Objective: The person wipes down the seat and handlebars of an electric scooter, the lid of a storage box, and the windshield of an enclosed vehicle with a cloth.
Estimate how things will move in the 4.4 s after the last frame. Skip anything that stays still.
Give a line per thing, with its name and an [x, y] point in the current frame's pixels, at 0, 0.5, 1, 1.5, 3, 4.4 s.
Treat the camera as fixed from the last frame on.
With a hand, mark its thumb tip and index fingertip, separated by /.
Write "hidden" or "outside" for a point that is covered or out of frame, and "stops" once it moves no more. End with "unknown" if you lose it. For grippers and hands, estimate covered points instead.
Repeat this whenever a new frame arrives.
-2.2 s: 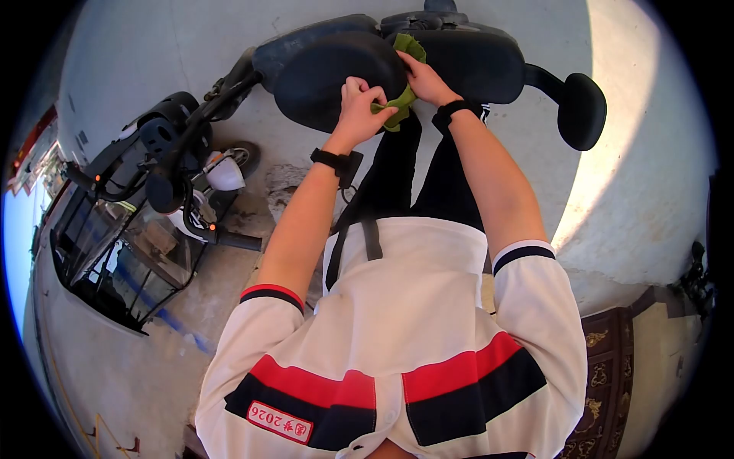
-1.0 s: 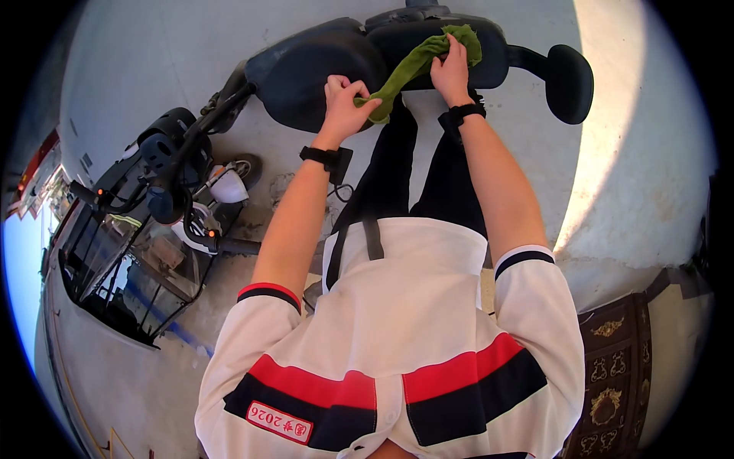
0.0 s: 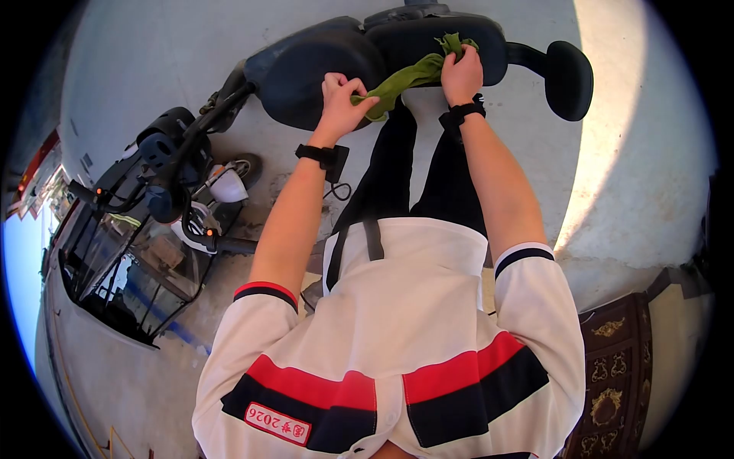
green cleaning cloth: [411, 76] [404, 74] [412, 68] [389, 93] [457, 69] [432, 94]
left hand: [377, 102]/[361, 97] [377, 101]/[361, 96] [377, 101]/[361, 96] [376, 101]/[360, 96] [420, 103]/[409, 99] [391, 131]/[382, 126]
right hand: [450, 53]/[461, 47] [432, 59]/[429, 44] [454, 50]/[460, 39] [414, 83]/[404, 74] [492, 67]/[505, 49] [475, 89]/[475, 77]

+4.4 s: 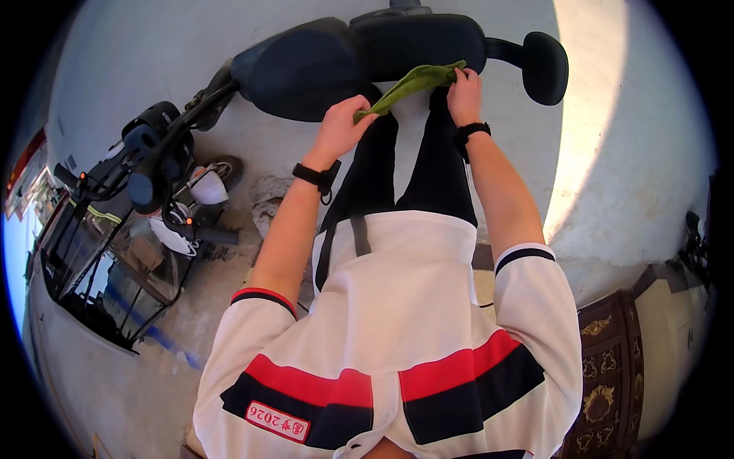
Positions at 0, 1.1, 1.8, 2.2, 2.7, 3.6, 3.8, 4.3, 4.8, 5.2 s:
green cleaning cloth: [413, 83] [522, 75] [511, 65] [513, 59] [510, 56] [547, 59] [546, 62] [534, 59] [532, 55] [523, 57]
left hand: [374, 114]/[364, 110] [425, 66]/[432, 58] [425, 76]/[431, 71] [438, 71]/[441, 67] [429, 78]/[434, 75] [496, 68]/[479, 53] [509, 50]/[496, 41] [509, 58]/[513, 63] [510, 44]/[518, 49] [505, 56]/[504, 48]
right hand: [455, 81]/[455, 69] [577, 92]/[590, 86] [538, 48]/[553, 31] [539, 37]/[550, 33] [553, 37]/[552, 37] [585, 71]/[584, 74] [581, 70]/[583, 71] [552, 59]/[564, 36] [545, 58]/[552, 32] [544, 73]/[539, 48]

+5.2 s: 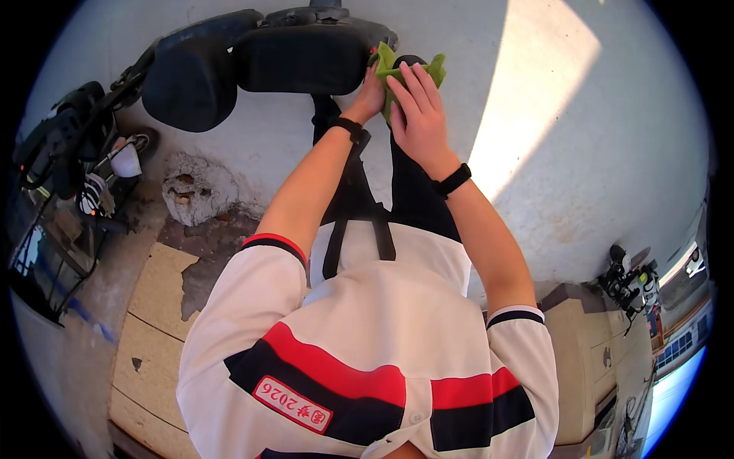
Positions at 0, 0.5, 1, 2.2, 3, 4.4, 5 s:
left hand: [390, 74]/[396, 65] [389, 69]/[403, 74] [389, 81]/[400, 72] [379, 94]/[374, 90] [386, 70]/[386, 56] [375, 84]/[375, 70] [381, 84]/[377, 63]
right hand: [395, 105]/[388, 79] [398, 93]/[421, 61] [406, 83]/[444, 65] [398, 84]/[421, 52] [399, 96]/[405, 66] unknown

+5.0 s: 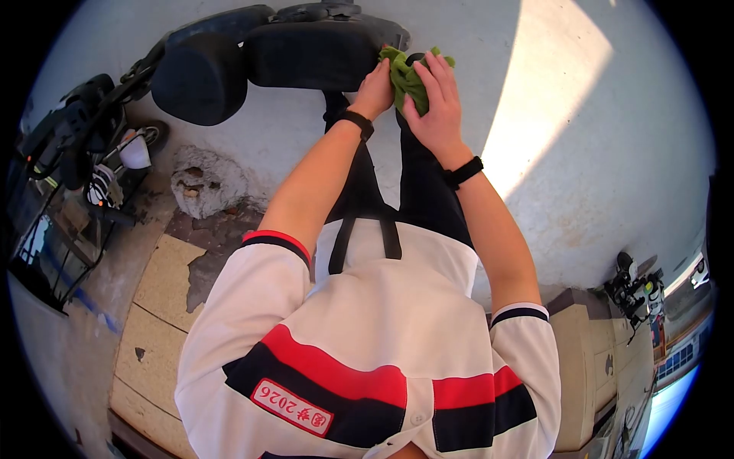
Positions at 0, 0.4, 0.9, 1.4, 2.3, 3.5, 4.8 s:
green cleaning cloth: [407, 80] [407, 85] [413, 81] [416, 79] [415, 78] [418, 51] [421, 119]
left hand: [394, 82]/[389, 60] [383, 87]/[384, 80] [400, 66]/[402, 50] [399, 68]/[411, 57] [400, 81]/[402, 70] [357, 47]/[356, 37] [404, 151]/[414, 144]
right hand: [409, 93]/[416, 63] [411, 93]/[417, 62] [412, 93]/[424, 61] [413, 87]/[442, 55] [408, 92]/[424, 59] [469, 73]/[473, 60] [440, 120]/[441, 111]

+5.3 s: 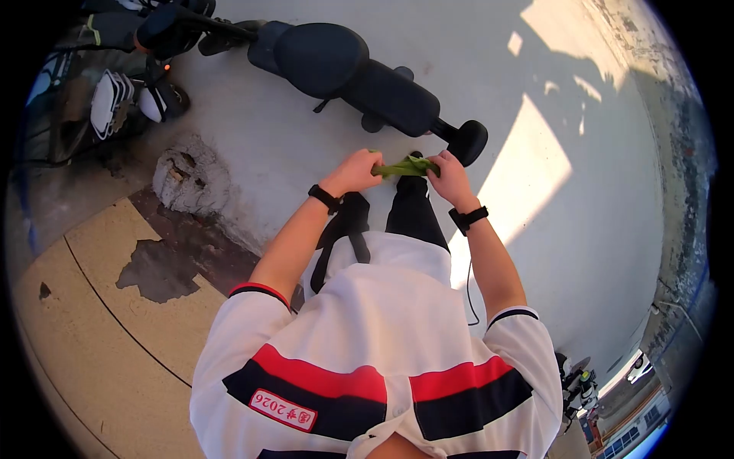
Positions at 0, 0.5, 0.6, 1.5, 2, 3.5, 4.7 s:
green cleaning cloth: [406, 168] [232, 184] [210, 188] [153, 106] [155, 86] [156, 70] [175, 63]
left hand: [377, 174]/[375, 167] [217, 207]/[207, 207] [202, 212]/[191, 213] [138, 142]/[134, 139] [138, 104]/[138, 101] [150, 81]/[145, 68] [151, 73]/[141, 60]
right hand: [430, 171]/[427, 157] [256, 154]/[254, 145] [231, 151]/[228, 144] [161, 63]/[161, 58] [150, 56]/[156, 40] [154, 49]/[152, 42] [186, 37]/[195, 33]

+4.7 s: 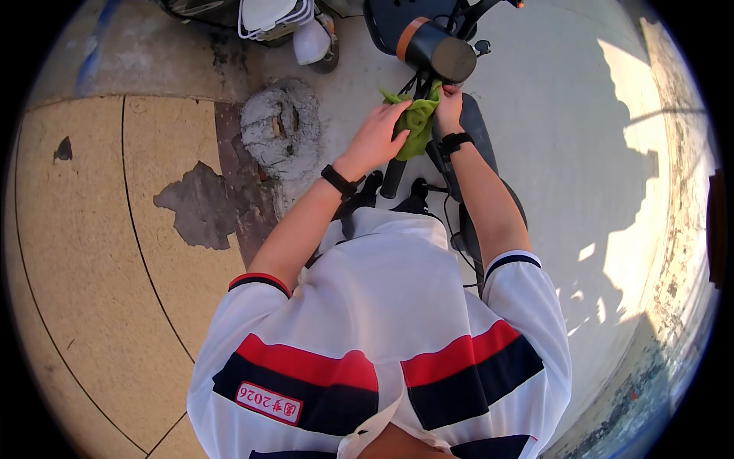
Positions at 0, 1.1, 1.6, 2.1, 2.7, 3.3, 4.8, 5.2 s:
green cleaning cloth: [416, 122] [416, 121] [416, 121] [418, 126] [392, 139] [406, 132] stops
left hand: [406, 133]/[409, 101] [412, 127]/[413, 97] [404, 131]/[407, 103] [399, 133]/[404, 108] [376, 143]/[380, 131] [380, 145]/[385, 124] [395, 131]/[397, 106] [393, 132]/[398, 107]
right hand: [434, 83]/[441, 85] [431, 80]/[436, 72] [433, 83]/[429, 79] [432, 88]/[441, 89] [407, 114]/[407, 107] [428, 86]/[423, 86] [434, 89]/[417, 83] [433, 106]/[430, 86]

